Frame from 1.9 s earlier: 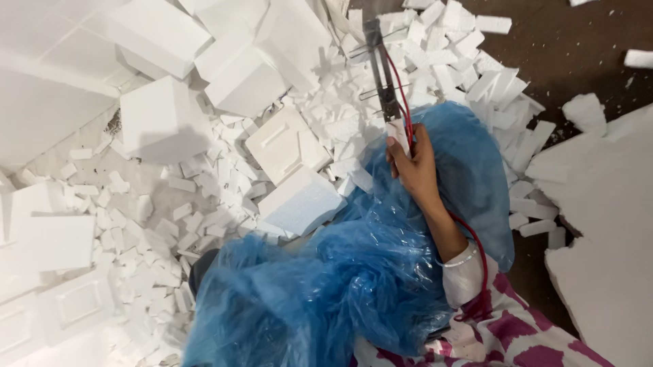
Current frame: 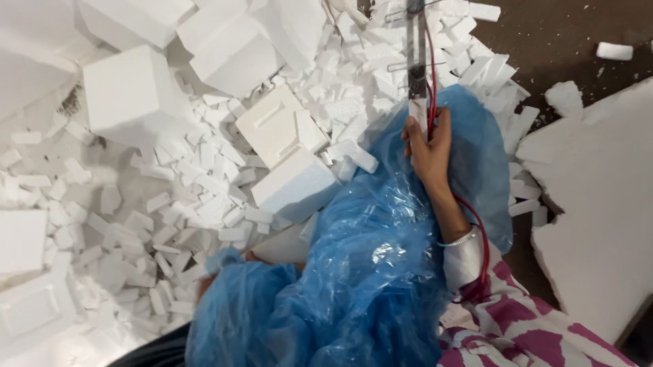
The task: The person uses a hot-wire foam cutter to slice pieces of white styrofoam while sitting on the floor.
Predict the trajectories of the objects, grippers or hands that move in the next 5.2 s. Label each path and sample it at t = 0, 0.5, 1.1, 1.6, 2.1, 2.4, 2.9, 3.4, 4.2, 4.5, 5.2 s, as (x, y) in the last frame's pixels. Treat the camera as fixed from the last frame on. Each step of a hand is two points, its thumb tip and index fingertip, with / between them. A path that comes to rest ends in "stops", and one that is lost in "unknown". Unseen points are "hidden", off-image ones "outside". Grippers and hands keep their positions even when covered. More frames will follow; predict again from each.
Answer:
hot-wire foam cutter with red cable: (416, 80) (417, 68) (431, 61) (428, 52) (442, 14) outside outside outside (481, 91) (453, 128) (384, 137)
blue plastic sheet: hidden hidden (399, 263) (407, 253) (391, 254) (391, 262) (422, 289) (413, 335) (405, 323) (392, 335) (409, 308)
right hand: (410, 118)/(420, 118) (413, 112)/(425, 111) (425, 104)/(437, 104) (423, 97)/(434, 95) (436, 71)/(453, 58) (451, 57)/(469, 38) (552, 1)/outside (539, 96)/(570, 88) (480, 161)/(497, 154) (453, 184)/(473, 173) (394, 186)/(412, 173)

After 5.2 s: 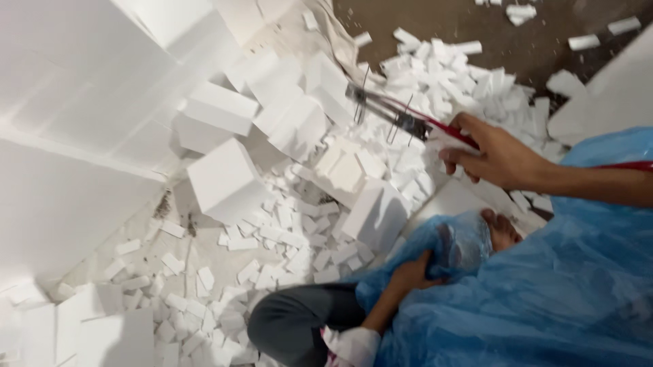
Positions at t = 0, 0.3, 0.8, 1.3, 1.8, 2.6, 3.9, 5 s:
hot-wire foam cutter with red cable: (411, 124) (426, 115) (412, 99) (409, 99) (396, 112) (390, 103) (429, 86) (393, 145)
blue plastic sheet: (531, 301) (529, 314) (489, 300) (473, 256) (508, 232) (516, 274) (494, 302) (494, 302)
square white foam slab: (375, 214) (375, 214) (375, 214) (375, 214) (375, 214) (375, 214) (336, 182) (355, 174)
left hand: (448, 283)/(428, 247) (440, 276)/(444, 259) (430, 288)/(428, 264) (396, 278)/(386, 257) (479, 248)/(464, 207) (455, 252)/(444, 236) (346, 208)/(318, 210) (347, 212)/(329, 209)
right hand: (438, 154)/(448, 143) (450, 147)/(465, 139) (436, 133)/(446, 121) (438, 132)/(438, 131) (427, 142)/(426, 139) (402, 130)/(405, 128) (429, 108)/(431, 111) (415, 169)/(418, 162)

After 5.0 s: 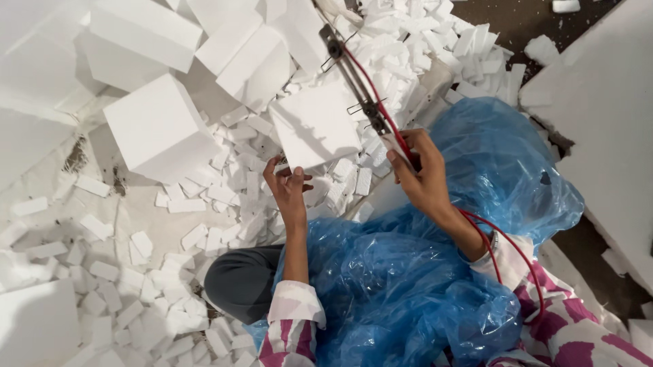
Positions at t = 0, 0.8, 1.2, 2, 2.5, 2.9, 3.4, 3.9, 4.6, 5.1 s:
hot-wire foam cutter with red cable: (373, 114) (333, 185) (386, 108) (366, 118) (346, 124) (346, 125) (344, 125) (331, 139) (319, 157) (381, 91)
square white foam slab: (316, 125) (318, 128) (318, 128) (294, 124) (296, 125) (296, 126) (295, 128) (293, 127) (296, 130) (305, 143)
left hand: (299, 169)/(278, 157) (269, 176)/(258, 168) (253, 171)/(261, 164) (295, 167)/(265, 154) (305, 168)/(271, 150) (309, 170)/(274, 152) (311, 170)/(275, 150) (311, 168)/(278, 149) (313, 167)/(281, 150) (268, 164)/(256, 149)
right hand: (390, 151)/(394, 142) (369, 205)/(370, 203) (393, 153)/(404, 147) (385, 153)/(388, 141) (369, 156)/(377, 153) (371, 156)/(378, 152) (368, 155)/(373, 149) (356, 172)/(359, 163) (347, 186)/(346, 177) (393, 130)/(396, 122)

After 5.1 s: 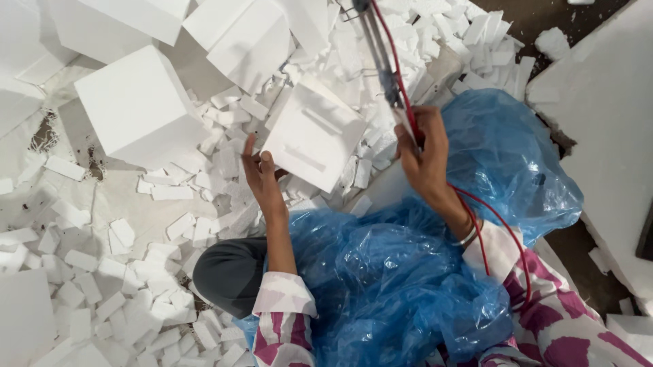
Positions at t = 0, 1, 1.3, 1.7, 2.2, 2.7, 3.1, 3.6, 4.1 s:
hot-wire foam cutter with red cable: (390, 87) (385, 80) (367, 87) (347, 109) (336, 117) (335, 122) (328, 126) (317, 142) (310, 149)
square white foam slab: (312, 138) (369, 126) (369, 126) (349, 117) (315, 118) (308, 117) (300, 120) (297, 120) (304, 117)
left hand: (267, 156)/(254, 140) (293, 122)/(300, 107) (236, 181)/(221, 179) (284, 160)/(249, 144) (288, 158)/(252, 139) (290, 158)/(253, 139) (292, 156)/(256, 137) stops
right hand: (399, 128)/(403, 120) (390, 119)/(396, 122) (379, 123)/(387, 125) (368, 146)/(373, 132) (364, 154)/(367, 141) (360, 155)/(364, 142) (352, 163)/(356, 152) (341, 177)/(346, 163) (339, 182)/(341, 170)

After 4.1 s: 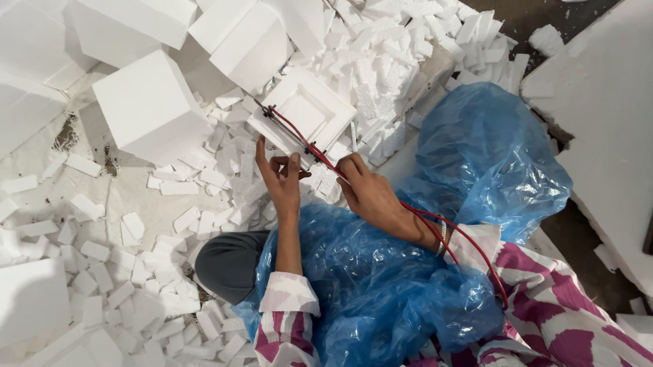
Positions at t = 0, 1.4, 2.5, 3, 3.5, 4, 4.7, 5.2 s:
hot-wire foam cutter with red cable: (310, 149) (394, 85) (367, 95) (353, 108) (345, 112) (343, 112) (334, 126) (323, 140)
square white foam slab: (142, 98) (142, 98) (291, 123) (288, 121) (295, 121) (297, 120) (303, 116) (305, 116)
left hand: (296, 154)/(261, 135) (136, 181)/(83, 173) (290, 165)/(248, 159) (295, 154)/(270, 145) (304, 154)/(263, 141) (308, 154)/(266, 141) (306, 151)/(272, 137) (308, 151)/(272, 138)
right hand: (340, 181)/(342, 169) (401, 122)/(410, 123) (380, 130)/(390, 126) (375, 144)/(380, 133) (372, 146)/(378, 135) (371, 145)/(373, 133) (358, 160)/(363, 146) (350, 173)/(354, 161)

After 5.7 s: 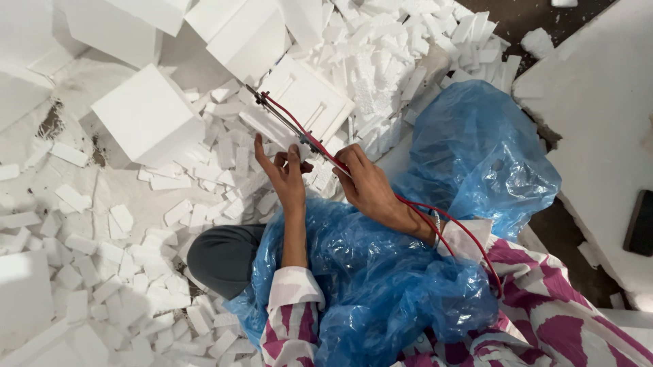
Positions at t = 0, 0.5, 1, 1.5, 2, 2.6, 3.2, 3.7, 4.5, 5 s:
hot-wire foam cutter with red cable: (308, 139) (387, 75) (396, 71) (372, 72) (350, 98) (343, 106) (334, 114) (319, 125) (312, 139) (352, 96)
square white foam slab: (293, 112) (302, 127) (317, 126) (292, 128) (283, 116) (287, 115) (288, 115) (294, 112) (297, 111) (302, 144)
left hand: (293, 146)/(257, 134) (266, 148)/(252, 133) (328, 146)/(322, 121) (297, 176)/(272, 170) (280, 155)/(255, 137) (293, 156)/(263, 139) (297, 154)/(267, 139) (299, 153)/(271, 137) (301, 151)/(272, 136) (270, 161)/(262, 149)
right hand: (336, 171)/(340, 160) (394, 112)/(402, 114) (395, 109)/(409, 107) (382, 112)/(392, 108) (372, 133)/(377, 119) (367, 146)/(373, 134) (356, 150)/(361, 137) (344, 163)/(351, 151) (341, 171)/(343, 159) (372, 138)/(378, 133)

